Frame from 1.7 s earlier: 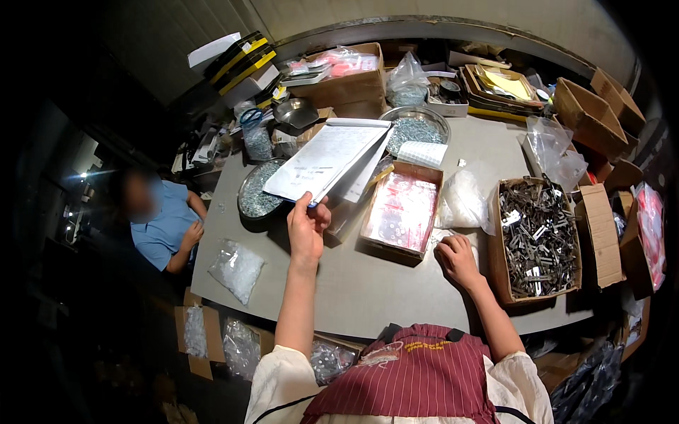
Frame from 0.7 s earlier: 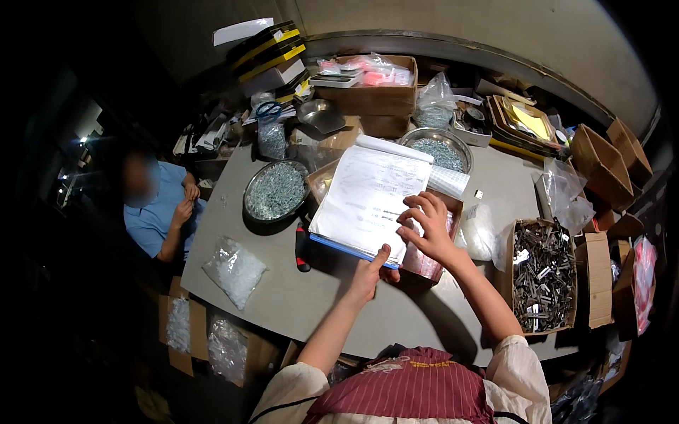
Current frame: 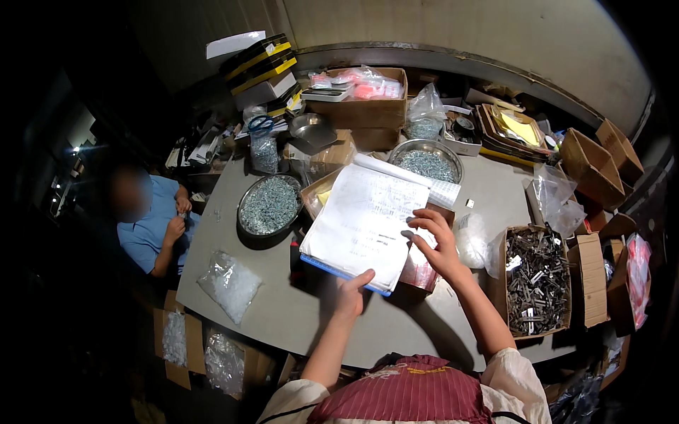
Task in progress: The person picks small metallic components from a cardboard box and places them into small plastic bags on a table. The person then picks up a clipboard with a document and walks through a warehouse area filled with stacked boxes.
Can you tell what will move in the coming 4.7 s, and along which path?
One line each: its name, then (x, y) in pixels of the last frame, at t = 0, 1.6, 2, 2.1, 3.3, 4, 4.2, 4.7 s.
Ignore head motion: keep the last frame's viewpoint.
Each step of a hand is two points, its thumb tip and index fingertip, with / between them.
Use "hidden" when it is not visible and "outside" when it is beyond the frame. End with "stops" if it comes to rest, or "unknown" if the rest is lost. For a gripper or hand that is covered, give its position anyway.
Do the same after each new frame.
blue clipboard with paper sheets: (366, 223) outside outside outside outside outside outside outside
left hand: (373, 273)/(362, 251) outside outside outside outside outside outside outside
right hand: (415, 236)/(414, 224) (333, 382)/(314, 367) outside outside unknown

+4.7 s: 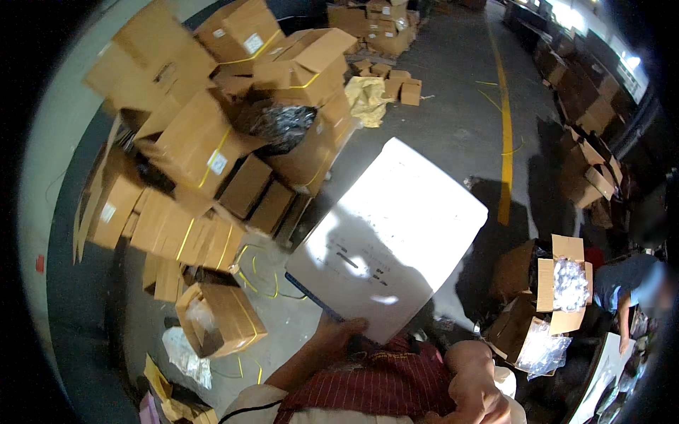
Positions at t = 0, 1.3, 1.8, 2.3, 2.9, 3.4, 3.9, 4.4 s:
blue clipboard with paper sheets: (386, 237) (538, 96) (572, 105) (606, 139) (632, 175) (646, 199) (654, 226) (655, 237)
left hand: (366, 321)/(356, 291) (519, 105)/(522, 103) (555, 104)/(554, 107) (589, 122)/(589, 131) (620, 143)/(622, 155) (641, 188)/(640, 191) (649, 213)/(647, 213) (656, 231)/(653, 230)
right hand: outside (558, 99)/(556, 102) (582, 116)/(583, 122) (613, 144)/(615, 153) (635, 185)/(636, 189) (649, 205)/(649, 209) (659, 232)/(657, 234) (654, 255)/(653, 257)

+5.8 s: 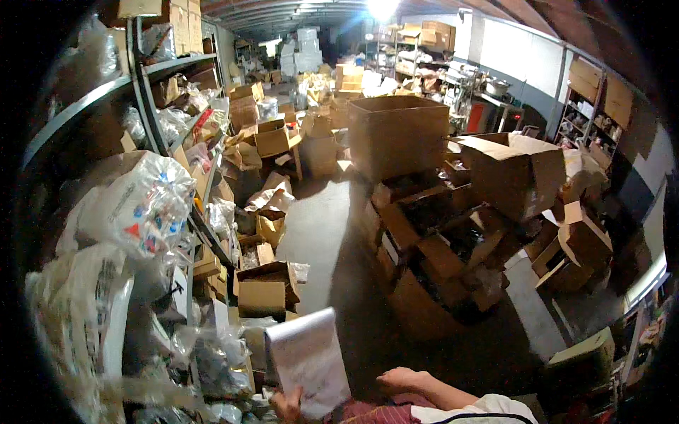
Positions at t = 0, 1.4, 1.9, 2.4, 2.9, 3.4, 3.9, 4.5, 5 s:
blue clipboard with paper sheets: (310, 366) (303, 130) (310, 111) (336, 104) (368, 101) (387, 95) (395, 97) stops
left hand: (299, 381)/(291, 376) (291, 142)/(293, 143) (299, 117)/(303, 118) (327, 109)/(330, 109) (359, 106)/(361, 108) (379, 98)/(381, 99) (389, 95)/(390, 96) stops
right hand: (386, 388)/(386, 384) (320, 110)/(320, 112) (324, 112)/(321, 110) (345, 102)/(344, 100) (372, 98)/(373, 97) (399, 91)/(399, 90) (418, 94)/(418, 95) (407, 94)/(408, 96) (400, 93)/(403, 94)

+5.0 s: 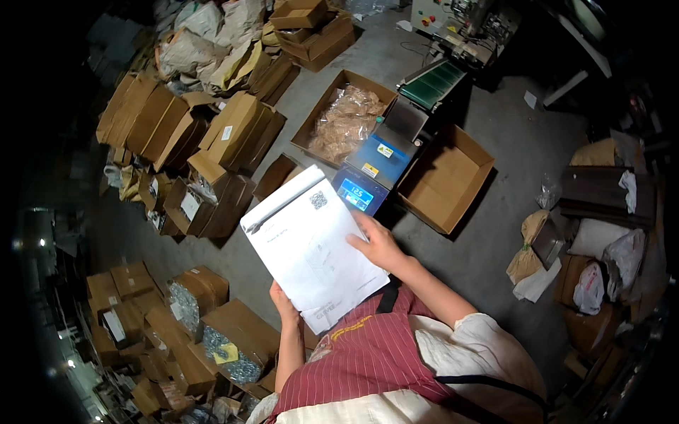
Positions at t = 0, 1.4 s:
blue clipboard with paper sheets: (316, 248) (300, 238)
left hand: (288, 276)/(291, 267) (284, 265)/(283, 255)
right hand: (350, 238)/(355, 212) (314, 160)/(298, 143)

